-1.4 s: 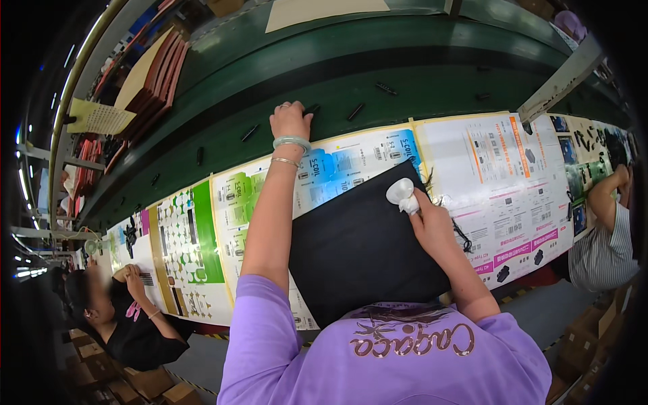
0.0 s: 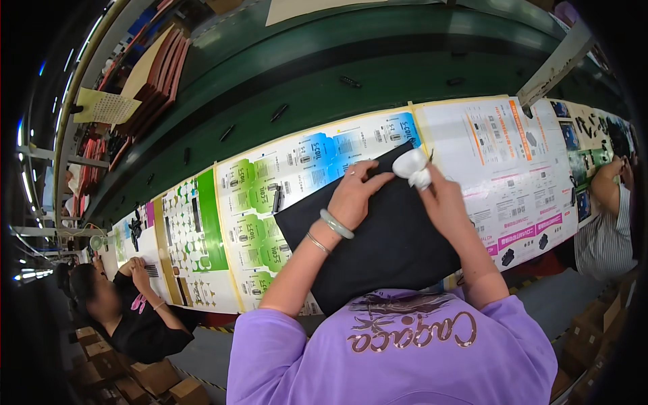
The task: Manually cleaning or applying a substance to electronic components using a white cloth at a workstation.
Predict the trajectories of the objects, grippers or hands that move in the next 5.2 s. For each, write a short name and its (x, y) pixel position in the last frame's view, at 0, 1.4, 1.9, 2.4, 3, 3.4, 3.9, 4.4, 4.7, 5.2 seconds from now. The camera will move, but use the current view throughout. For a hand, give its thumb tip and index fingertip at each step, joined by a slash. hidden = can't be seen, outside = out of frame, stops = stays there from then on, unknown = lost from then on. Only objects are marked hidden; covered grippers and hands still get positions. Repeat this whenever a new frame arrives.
white cloth wad: (411, 167) (400, 179) (410, 168) (394, 175) (419, 163) (399, 180) (407, 170) (406, 175) (401, 177) (413, 168)
small black component: (369, 177) (230, 113) stops
small black component: (350, 82) (314, 89) (335, 124) (368, 186) (380, 197) (375, 186) (338, 123) (274, 92) stops
small black component: hidden (380, 53) (380, 53) (380, 53) (380, 53) (380, 53) (380, 53) (380, 53) (359, 59) (379, 178)
left hand: (371, 191)/(385, 175) (310, 98)/(318, 87) (380, 184)/(380, 176) (378, 189)/(375, 164) (374, 189)/(386, 180) (378, 192)/(379, 181) (334, 139)/(333, 131) (361, 72)/(358, 64) (355, 76)/(354, 66) (369, 167)/(366, 162)
right hand: (423, 187)/(422, 161) (412, 195)/(412, 171) (417, 188)/(418, 169) (410, 193)/(407, 165) (426, 184)/(427, 160) (413, 198)/(412, 172) (417, 190)/(416, 167) (417, 193)/(418, 169) (412, 194)/(414, 170) (423, 186)/(425, 165)

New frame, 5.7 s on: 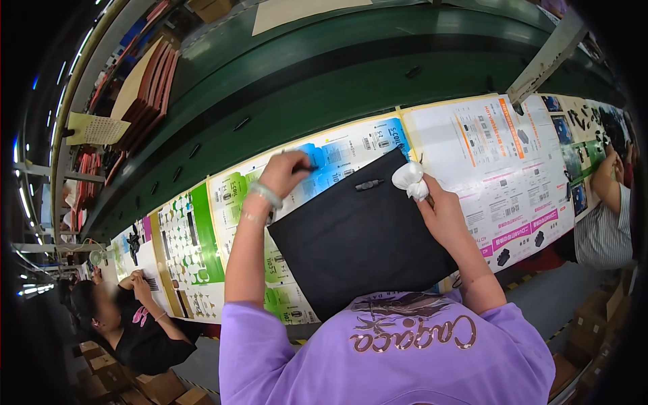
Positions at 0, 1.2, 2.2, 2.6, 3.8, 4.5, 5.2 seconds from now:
white cloth wad: (409, 179) (402, 162) (384, 183) (389, 183) (381, 188) (395, 202) (392, 195)
small black component: (307, 168) (303, 200) stops
small black component: (368, 185) (367, 186) (361, 195) (296, 97) (201, 151) stops
small black component: (413, 72) (413, 72) (413, 72) (413, 72) (361, 219) (363, 235) (342, 172)
left hand: (304, 173)/(305, 164) (363, 191)/(377, 182) (364, 195)/(360, 185) (302, 102)/(295, 93) (366, 208)/(356, 195) (364, 217)/(364, 206) (341, 166)/(339, 157)
right hand: (418, 198)/(420, 174) (413, 183)/(412, 158) (399, 199)/(396, 174) (402, 200)/(403, 180) (397, 208)/(393, 179) (407, 222)/(406, 194) (404, 211)/(403, 190)

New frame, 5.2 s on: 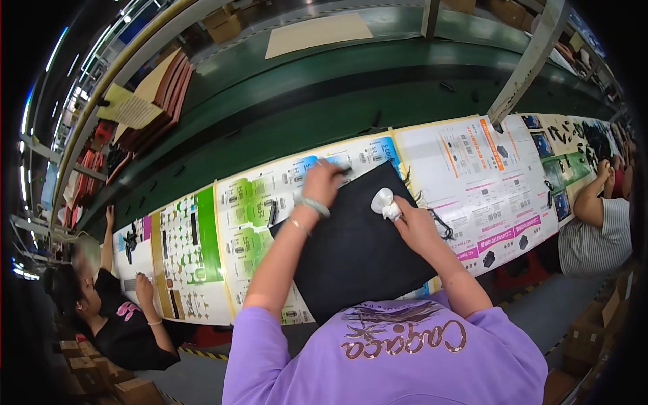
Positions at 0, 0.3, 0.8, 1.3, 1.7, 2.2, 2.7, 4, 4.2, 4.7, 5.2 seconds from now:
small black component: (344, 171) (309, 152) (256, 125) stops
small black component: (377, 118) (377, 118) (365, 118) (356, 207) (359, 211) (366, 206) (364, 210) (260, 133) stops
small black component: hidden hidden hidden hidden hidden hidden hidden (351, 186) (351, 211) (354, 210) (357, 210)
left hand: (340, 178)/(339, 171) (323, 117)/(317, 115) (362, 141)/(358, 135) (368, 216)/(362, 204) (367, 216)/(364, 205) (367, 217)/(367, 206) (366, 217)/(365, 206) (354, 191)/(354, 179) (351, 216)/(351, 205) (354, 219)/(352, 198) (357, 216)/(355, 205)

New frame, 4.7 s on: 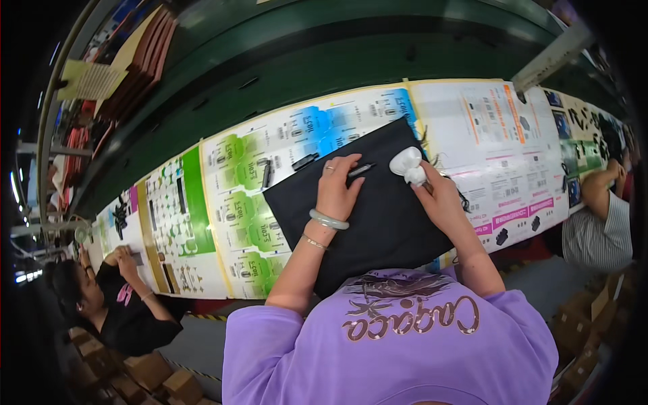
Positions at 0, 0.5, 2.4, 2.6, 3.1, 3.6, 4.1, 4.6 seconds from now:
white cloth wad: (408, 165) (401, 165) (378, 156) (377, 152) (376, 154) (388, 163) stops
small black component: (360, 170) (363, 170) (354, 163) (349, 162) (349, 164) (360, 170) (358, 169) (261, 76)
left hand: (360, 180)/(359, 157) (363, 177)/(361, 164) (356, 173)/(353, 156) (355, 172)/(349, 152) (353, 174)/(348, 160) (352, 181)/(358, 167) (355, 181)/(354, 168) (269, 81)/(261, 75)
right hand: (415, 185)/(418, 160) (411, 186)/(411, 161) (390, 174)/(389, 149) (388, 172)/(386, 143) (390, 174)/(385, 146) (400, 182)/(398, 155) (399, 178)/(396, 145) (400, 175)/(397, 150)

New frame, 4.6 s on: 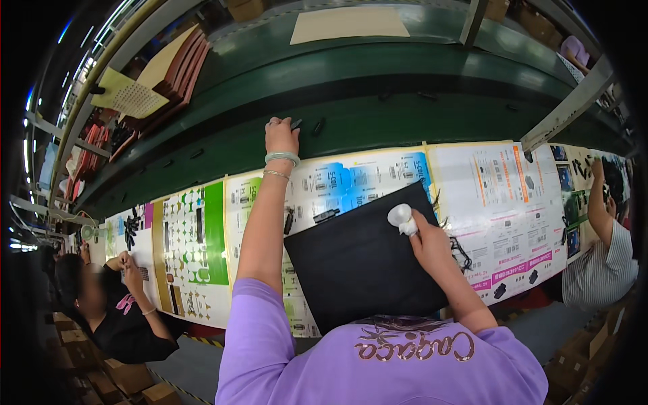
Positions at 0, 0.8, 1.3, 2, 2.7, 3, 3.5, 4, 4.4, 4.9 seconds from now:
white cloth wad: (402, 219) (408, 216) (391, 223) (406, 219) (412, 218) (408, 212) (400, 222) (400, 221) (399, 219) (415, 212)
small black component: (296, 125) (228, 134) stops
small black component: (318, 127) (385, 227) (382, 226) (396, 229) (383, 233) (350, 164) (256, 124) stops
small black component: (385, 96) (385, 96) (385, 96) (385, 96) (385, 96) (385, 96) (307, 103) (281, 209) stops
small black component: (427, 96) (427, 96) (427, 96) (427, 96) (427, 96) (427, 96) (427, 96) (427, 96) (334, 102) (390, 226)
left hand: (300, 128)/(293, 120) (385, 227)/(387, 212) (377, 230)/(374, 211) (378, 232)/(383, 223) (382, 233)/(381, 217) (346, 172)/(346, 163) (308, 112)/(306, 103) (298, 163)/(305, 154) (326, 114)/(329, 104) (378, 220)/(380, 215)

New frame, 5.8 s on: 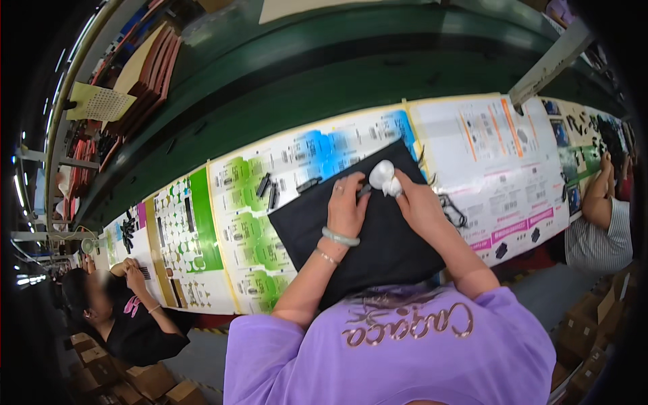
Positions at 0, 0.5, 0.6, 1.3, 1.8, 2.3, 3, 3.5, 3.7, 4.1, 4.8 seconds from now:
white cloth wad: (385, 177) (395, 182) (392, 179) (389, 185) (384, 185) (388, 177) (394, 171) (387, 174) (406, 165) (397, 176) (391, 174)
small black component: (363, 190) (370, 187) (367, 188) (297, 104) (245, 109) stops
small black component: (431, 49) (431, 49) (431, 49) (431, 49) (363, 53) (408, 179) (360, 186) (365, 183) (369, 182) (372, 184) (262, 103)
left hand: (366, 197)/(365, 179) (368, 196)/(365, 185) (367, 194)/(363, 184) (295, 110)/(291, 106) (338, 77)/(338, 67) (350, 188)/(351, 179) (366, 191)/(359, 179) (367, 189)/(362, 177) (360, 195)/(371, 185) (369, 193)/(368, 181) (270, 110)/(262, 102)
right hand: (399, 195)/(395, 169) (405, 200)/(405, 175) (403, 198)/(403, 170) (403, 202)/(400, 179) (398, 201)/(398, 180) (398, 195)/(398, 175) (403, 191)/(402, 163) (403, 191)/(399, 166) (414, 186)/(415, 160) (408, 198)/(409, 166) (404, 192)/(401, 166)

